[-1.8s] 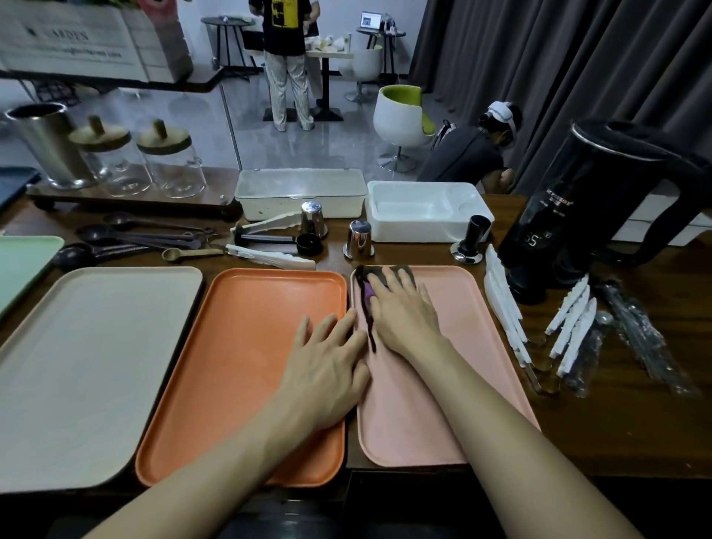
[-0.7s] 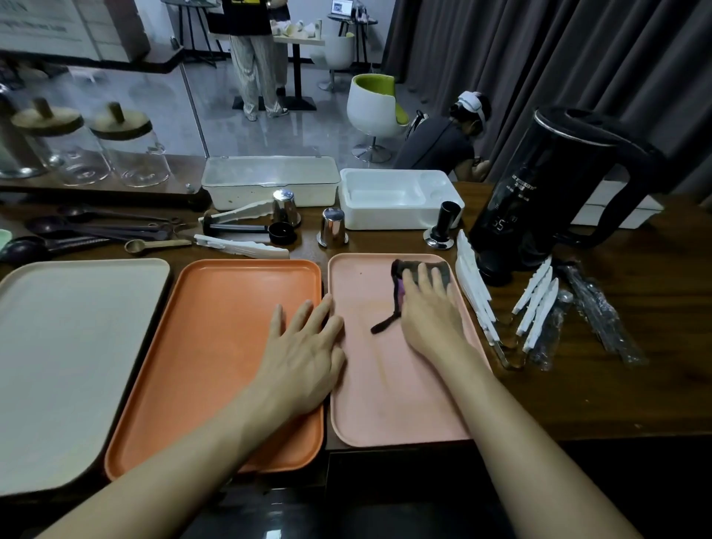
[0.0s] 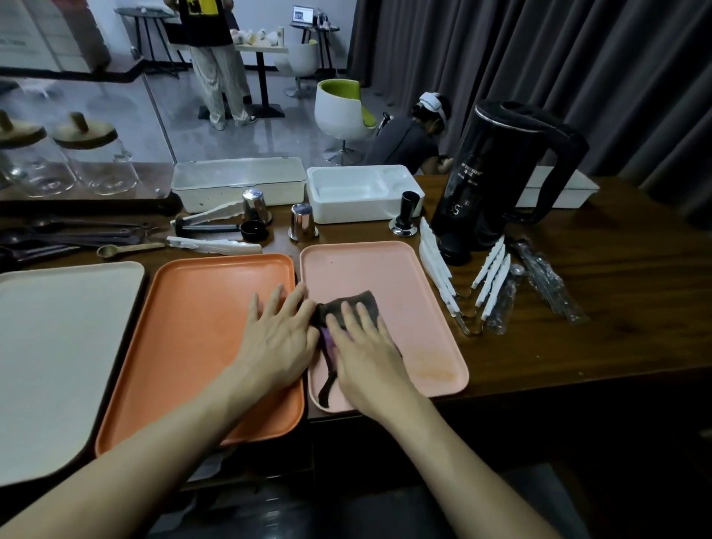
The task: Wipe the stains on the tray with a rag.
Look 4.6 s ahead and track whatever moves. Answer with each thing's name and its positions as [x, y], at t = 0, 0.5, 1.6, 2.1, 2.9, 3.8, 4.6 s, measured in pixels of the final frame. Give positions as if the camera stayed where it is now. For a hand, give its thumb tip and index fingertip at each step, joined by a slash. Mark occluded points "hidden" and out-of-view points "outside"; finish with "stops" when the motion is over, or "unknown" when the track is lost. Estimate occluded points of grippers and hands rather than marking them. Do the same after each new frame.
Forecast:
purple and grey rag: [343, 317] [397, 330] [359, 344] [401, 295] [381, 242] [358, 310] [361, 296]
left hand: [315, 326]/[311, 308] [319, 328]/[315, 304] [332, 348]/[323, 298] [329, 350]/[322, 299] [329, 352]/[321, 299] [327, 325]/[325, 297] [346, 276]/[342, 261]
right hand: [340, 339]/[335, 305] [394, 356]/[398, 320] [329, 404]/[348, 364] [386, 328]/[392, 308] [388, 274]/[375, 249] [374, 312]/[366, 296] [357, 244]/[348, 242]

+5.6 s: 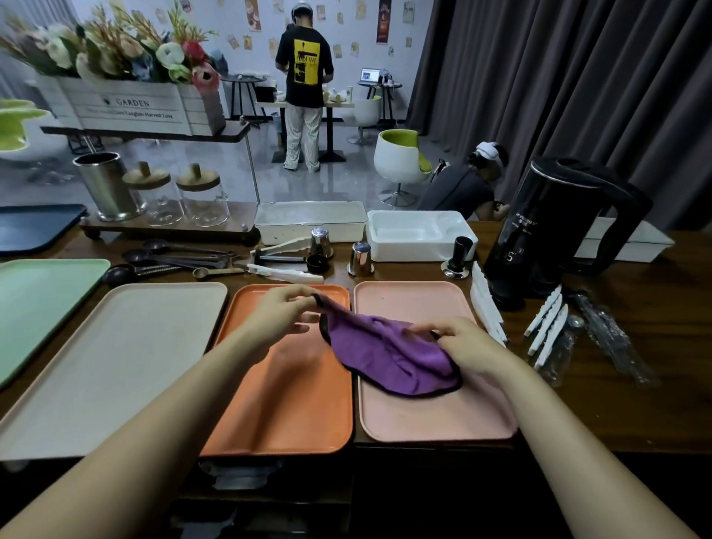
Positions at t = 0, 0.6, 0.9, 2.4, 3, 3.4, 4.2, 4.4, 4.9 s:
purple and grey rag: [389, 353] [390, 294] [380, 283] [362, 333] [437, 321] [465, 315] [413, 352] [394, 348] [395, 312]
left hand: [313, 300]/[324, 300] [270, 242]/[279, 236] [252, 232]/[259, 231] [380, 272]/[364, 266] [419, 343]/[428, 330] [443, 324]/[448, 322] [387, 327]/[388, 329] [354, 324]/[358, 302] [366, 336]/[364, 303]
right hand: [445, 342]/[408, 334] [474, 281]/[469, 282] [483, 267]/[480, 268] [382, 281]/[372, 261] [448, 272]/[444, 264] [489, 269]/[486, 263] [441, 358]/[446, 361] [387, 359]/[374, 329] [368, 312]/[367, 290]

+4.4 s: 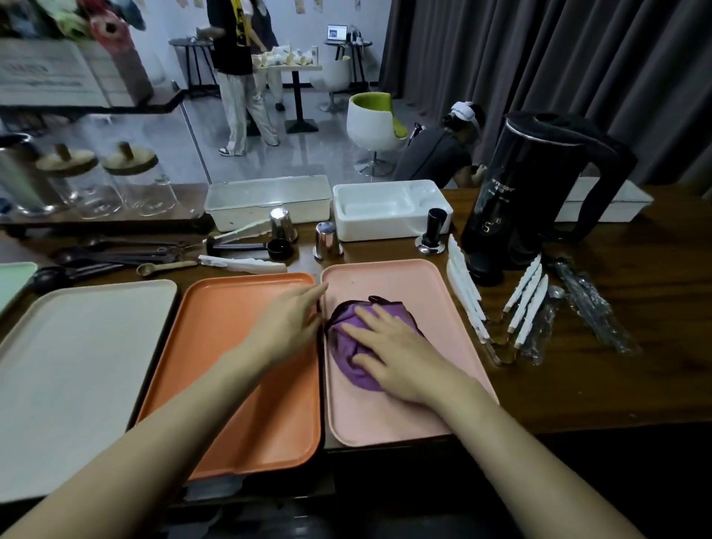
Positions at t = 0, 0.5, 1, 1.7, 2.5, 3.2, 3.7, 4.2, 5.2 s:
purple and grey rag: [365, 340] [366, 297] [387, 294] [391, 342] [384, 387] [411, 388] [395, 326] [379, 319] [370, 293]
left hand: [320, 316]/[325, 290] [333, 329]/[332, 291] [331, 325]/[326, 292] [343, 329]/[340, 290] [345, 328]/[339, 291] [345, 328]/[338, 292] [342, 324]/[339, 291] stops
right hand: [357, 353]/[342, 320] [337, 300]/[335, 275] [364, 293]/[363, 266] [371, 342]/[371, 307] [366, 409]/[354, 358] [393, 404]/[384, 353] [373, 332]/[375, 295] [362, 323]/[361, 292] [350, 300]/[348, 274]

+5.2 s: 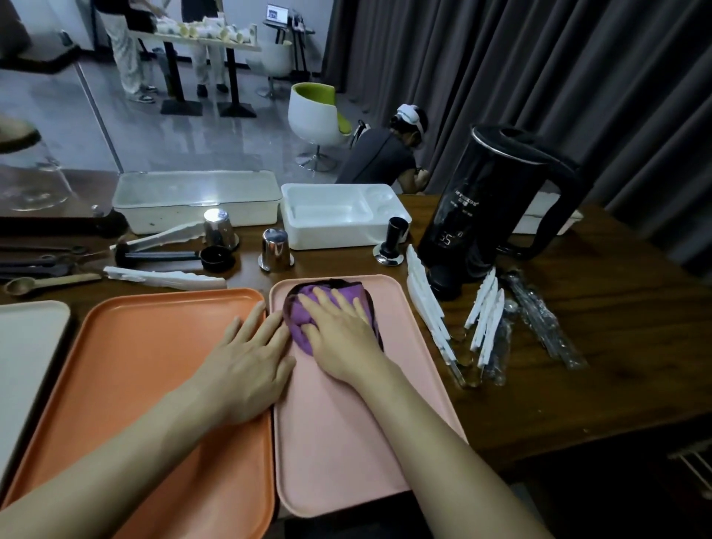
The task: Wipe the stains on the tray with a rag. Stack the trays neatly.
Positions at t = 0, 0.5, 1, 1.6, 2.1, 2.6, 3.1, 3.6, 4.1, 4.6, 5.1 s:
purple and grey rag: [328, 313] [328, 323] [369, 385] [386, 430] [522, 398] [551, 419] hidden hidden hidden hidden hidden
left hand: [292, 356]/[290, 314] [292, 355]/[290, 312] [293, 349]/[287, 310] [366, 463]/[353, 398] [487, 407]/[486, 369] [460, 424]/[444, 384] outside outside outside outside outside
right hand: [305, 321]/[301, 290] [307, 332]/[300, 299] [354, 391]/[344, 352] [399, 436]/[391, 379] [532, 396]/[522, 367] [502, 403]/[493, 358] [37, 484]/[34, 440] outside outside outside outside

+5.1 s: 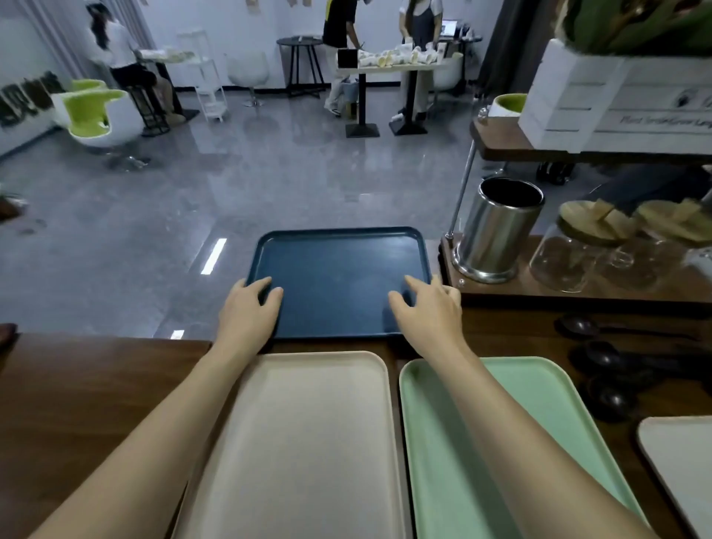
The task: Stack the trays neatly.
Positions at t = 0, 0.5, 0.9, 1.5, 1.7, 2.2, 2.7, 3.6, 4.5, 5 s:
dark blue tray: [338, 282] [344, 282] [344, 280] [358, 323] stops
cream tray: [306, 450] [306, 450] [306, 450] [297, 514] [290, 531] [248, 520] [243, 505] [334, 291] [344, 279] [350, 280]
left hand: [276, 289]/[268, 279] [295, 286]/[278, 275] [300, 286]/[283, 277] [274, 366]/[268, 339] [259, 433]/[254, 401] outside outside [269, 300]/[262, 284] [292, 283]/[287, 272] [313, 309]/[312, 286]
right hand: [398, 291]/[407, 281] [390, 298]/[408, 288] [385, 300]/[414, 279] [336, 415]/[323, 378] [330, 462]/[324, 389] [306, 472]/[345, 411] [315, 465]/[329, 407] [385, 305]/[411, 313] [380, 294]/[414, 274] [408, 344]/[419, 309]

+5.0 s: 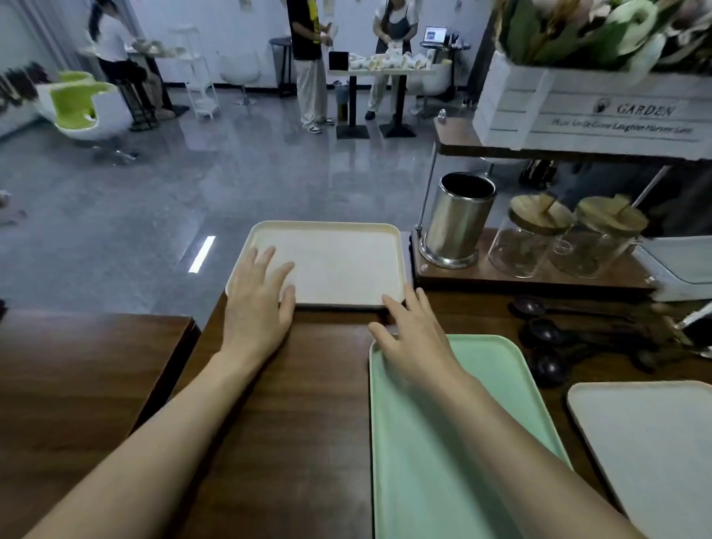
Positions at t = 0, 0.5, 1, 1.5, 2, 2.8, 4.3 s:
mint green tray: [462, 439] [443, 472] [406, 444] [400, 462] [323, 387] [309, 259] [317, 267]
left hand: [288, 289]/[288, 268] [356, 373]/[365, 357] [274, 472]/[299, 409] [313, 475]/[293, 435] [241, 408]/[223, 367] [261, 263]/[247, 256] [313, 307]/[298, 269]
right hand: [373, 319]/[386, 290] [473, 454]/[456, 413] [481, 530]/[477, 461] [476, 502]/[487, 436] [386, 414]/[402, 376] [356, 270]/[373, 273] [386, 331]/[394, 299]

